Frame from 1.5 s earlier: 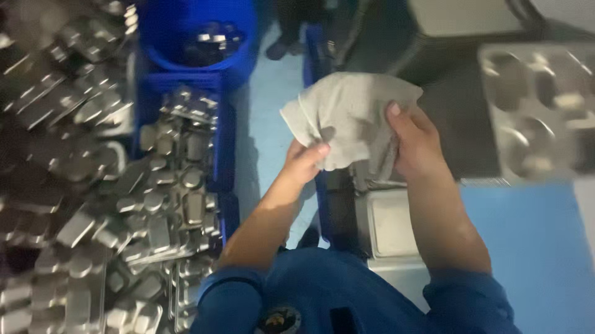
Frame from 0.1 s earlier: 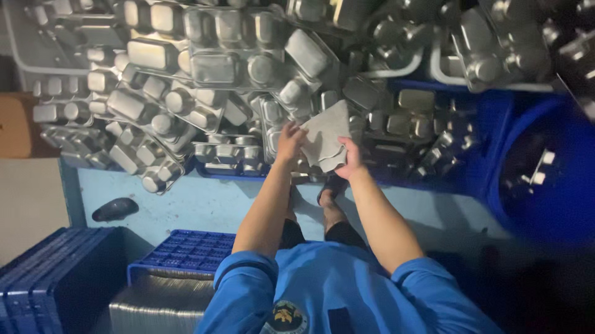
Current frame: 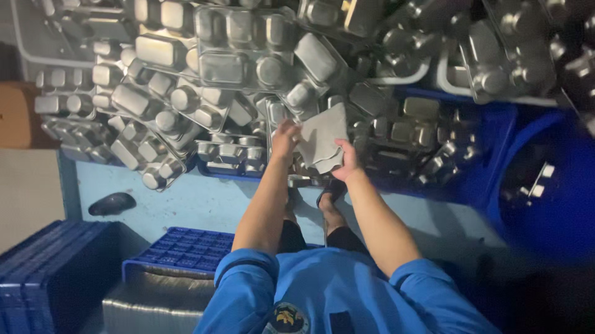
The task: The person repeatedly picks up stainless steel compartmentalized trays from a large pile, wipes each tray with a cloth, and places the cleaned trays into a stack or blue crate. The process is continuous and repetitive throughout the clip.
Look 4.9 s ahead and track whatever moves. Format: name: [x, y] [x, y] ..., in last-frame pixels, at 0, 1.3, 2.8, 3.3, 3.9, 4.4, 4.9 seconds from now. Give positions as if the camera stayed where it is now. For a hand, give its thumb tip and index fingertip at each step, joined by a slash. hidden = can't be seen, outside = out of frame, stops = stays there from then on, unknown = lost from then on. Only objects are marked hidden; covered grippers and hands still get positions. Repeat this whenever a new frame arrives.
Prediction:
grey wiping cloth: [324, 137] [361, 127] [493, 258] [555, 214] [558, 216] [545, 163] [481, 198]
steel compartment tray: [242, 48] [314, 34] [536, 213] [518, 204] [485, 221] [464, 204] [430, 183]
left hand: [296, 126]/[290, 117] [299, 105]/[301, 89] [409, 210]/[423, 197] [405, 218]/[418, 203] [401, 225]/[413, 209] [381, 216]/[391, 197] [348, 200]/[359, 184]
right hand: [337, 139]/[324, 135] [369, 139]/[364, 130] [459, 259]/[486, 237] [490, 221]/[521, 203] [561, 253]/[544, 196] [506, 187]/[560, 163] [515, 189]/[514, 175]

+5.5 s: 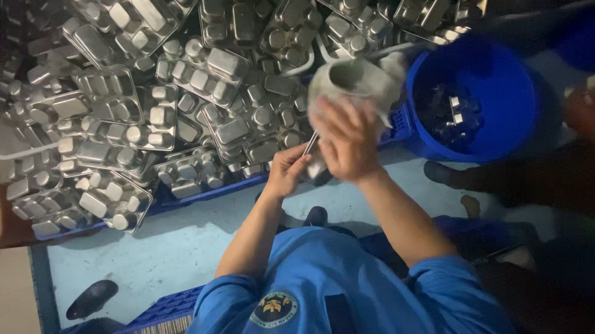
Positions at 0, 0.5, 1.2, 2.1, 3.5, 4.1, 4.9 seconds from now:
grey wiping cloth: [355, 85] [357, 151] [349, 170] [335, 76] [388, 82] [308, 150] [294, 132]
steel compartment tray: [337, 116] [306, 77] [307, 77] [302, 99] [311, 149] [280, 138] [246, 103]
left hand: [309, 159]/[314, 145] [257, 137]/[265, 126] [262, 153]/[271, 121] [269, 148]/[280, 154] [256, 144]/[271, 111] [235, 139]/[256, 101] [196, 121]/[217, 78]
right hand: [328, 134]/[317, 109] [372, 117]/[366, 107] [380, 134]/[363, 114] [319, 113]/[339, 74] [378, 101]/[396, 86] [309, 142]/[324, 119] [302, 136]/[307, 124]

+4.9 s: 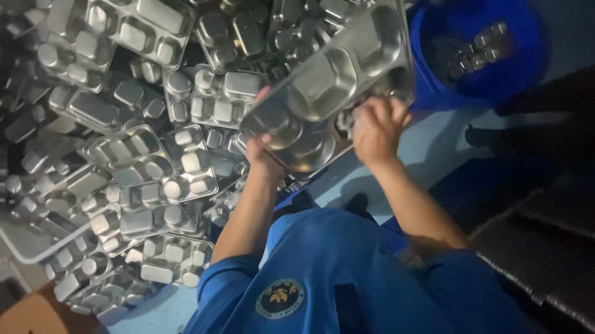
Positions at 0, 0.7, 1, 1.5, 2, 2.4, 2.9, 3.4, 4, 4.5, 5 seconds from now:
grey wiping cloth: [351, 119] [380, 160] [361, 189] [472, 203] outside outside [421, 148] [339, 116] [323, 105] [321, 96] [326, 113]
steel compartment tray: [327, 93] [408, 109] [445, 124] [478, 217] outside outside hidden hidden hidden hidden hidden
left hand: [270, 131]/[271, 90] [339, 143]/[343, 98] [364, 145]/[368, 101] [394, 203]/[415, 163] outside [530, 282]/[545, 258] [403, 142]/[408, 140] [345, 113]/[347, 110] [325, 105]/[319, 103] [306, 106]/[303, 103] [317, 114]/[314, 104]
right hand: [360, 120]/[363, 107] [353, 170]/[354, 163] [394, 173]/[396, 161] [461, 202]/[481, 211] outside outside [449, 166]/[440, 156] [347, 143]/[355, 115] [338, 114]/[341, 94] [340, 98]/[332, 75] [343, 105]/[325, 103]

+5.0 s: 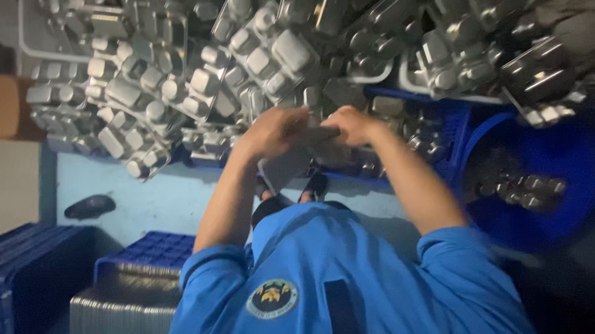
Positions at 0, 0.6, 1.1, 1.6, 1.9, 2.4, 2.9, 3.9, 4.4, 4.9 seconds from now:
grey wiping cloth: [311, 137] [309, 138] [332, 119] [338, 120] [341, 122] [345, 121] [334, 96] [213, 56] [135, 98] [135, 93]
steel compartment tray: [270, 51] [270, 51] [270, 51] [294, 37] [295, 34] [274, 44] [267, 54] [129, 89] [88, 169] [113, 172]
left hand: [297, 135]/[300, 124] [302, 139]/[303, 140] [326, 137]/[321, 126] [299, 91]/[295, 95] [283, 85]/[292, 87] [261, 100]/[271, 100] [260, 107]/[275, 113] [155, 145]/[163, 139] [45, 187]/[44, 181] [86, 189]/[104, 181]
right hand: [335, 140]/[322, 126] [300, 161]/[303, 152] [345, 131]/[340, 127] [343, 123]/[339, 118] [346, 128]/[343, 124] [354, 129]/[349, 123] [341, 97]/[332, 94] [207, 61]/[202, 48] [150, 104]/[138, 98] [143, 105]/[138, 95]

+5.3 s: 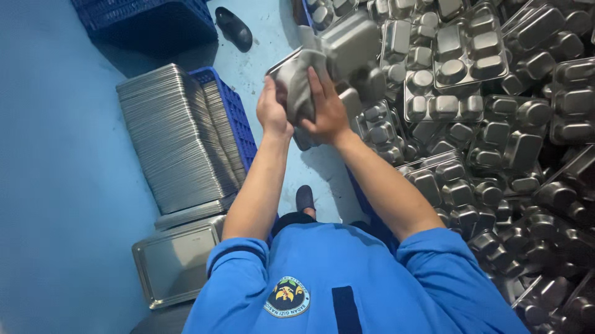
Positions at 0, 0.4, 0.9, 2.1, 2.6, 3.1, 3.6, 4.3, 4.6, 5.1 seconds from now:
grey wiping cloth: [302, 85] [331, 120] [350, 72] [347, 39] [340, 68] [366, 38] [409, 51] [331, 127] [487, 48] [357, 90]
steel compartment tray: [330, 74] [309, 60] [315, 67] [324, 71] [326, 41] [315, 37] [330, 58] [345, 40] [359, 61] [365, 32]
left hand: [266, 79]/[282, 75] [240, 88]/[257, 79] [254, 89]/[271, 84] [292, 94]/[296, 106] [267, 76]/[285, 77] [245, 64]/[266, 51] [254, 68]/[276, 60] [258, 66]/[282, 50] [266, 80]/[279, 70] [298, 76]/[316, 78]
right hand: [298, 117]/[312, 66] [335, 130]/[336, 102] [338, 92]/[343, 67] [332, 48]/[359, 20] [334, 71]/[348, 60] [365, 67]/[365, 48] [416, 54]/[416, 42] [357, 111]/[366, 105] [445, 67]/[449, 58] [365, 99]/[362, 86]

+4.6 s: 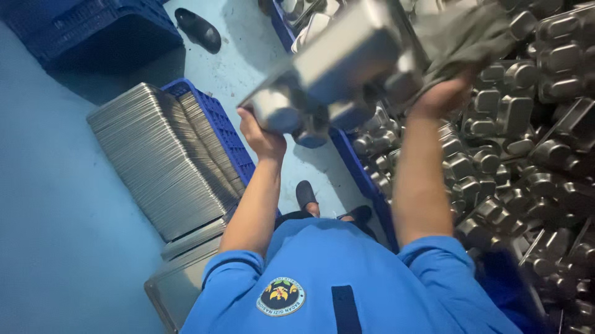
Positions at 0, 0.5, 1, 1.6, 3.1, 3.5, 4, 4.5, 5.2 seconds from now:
grey wiping cloth: [460, 42] [341, 108] [397, 163] [516, 208] outside outside outside outside outside
steel compartment tray: [337, 74] [340, 51] [402, 65] [447, 112] outside outside outside outside outside
left hand: [246, 111]/[257, 97] [280, 107]/[298, 103] [329, 115]/[304, 83] [366, 93]/[391, 87] [414, 328]/[427, 325] outside outside outside outside
right hand: [422, 66]/[424, 55] [351, 117]/[345, 103] [411, 134]/[415, 119] [511, 199]/[553, 200] outside outside outside outside outside

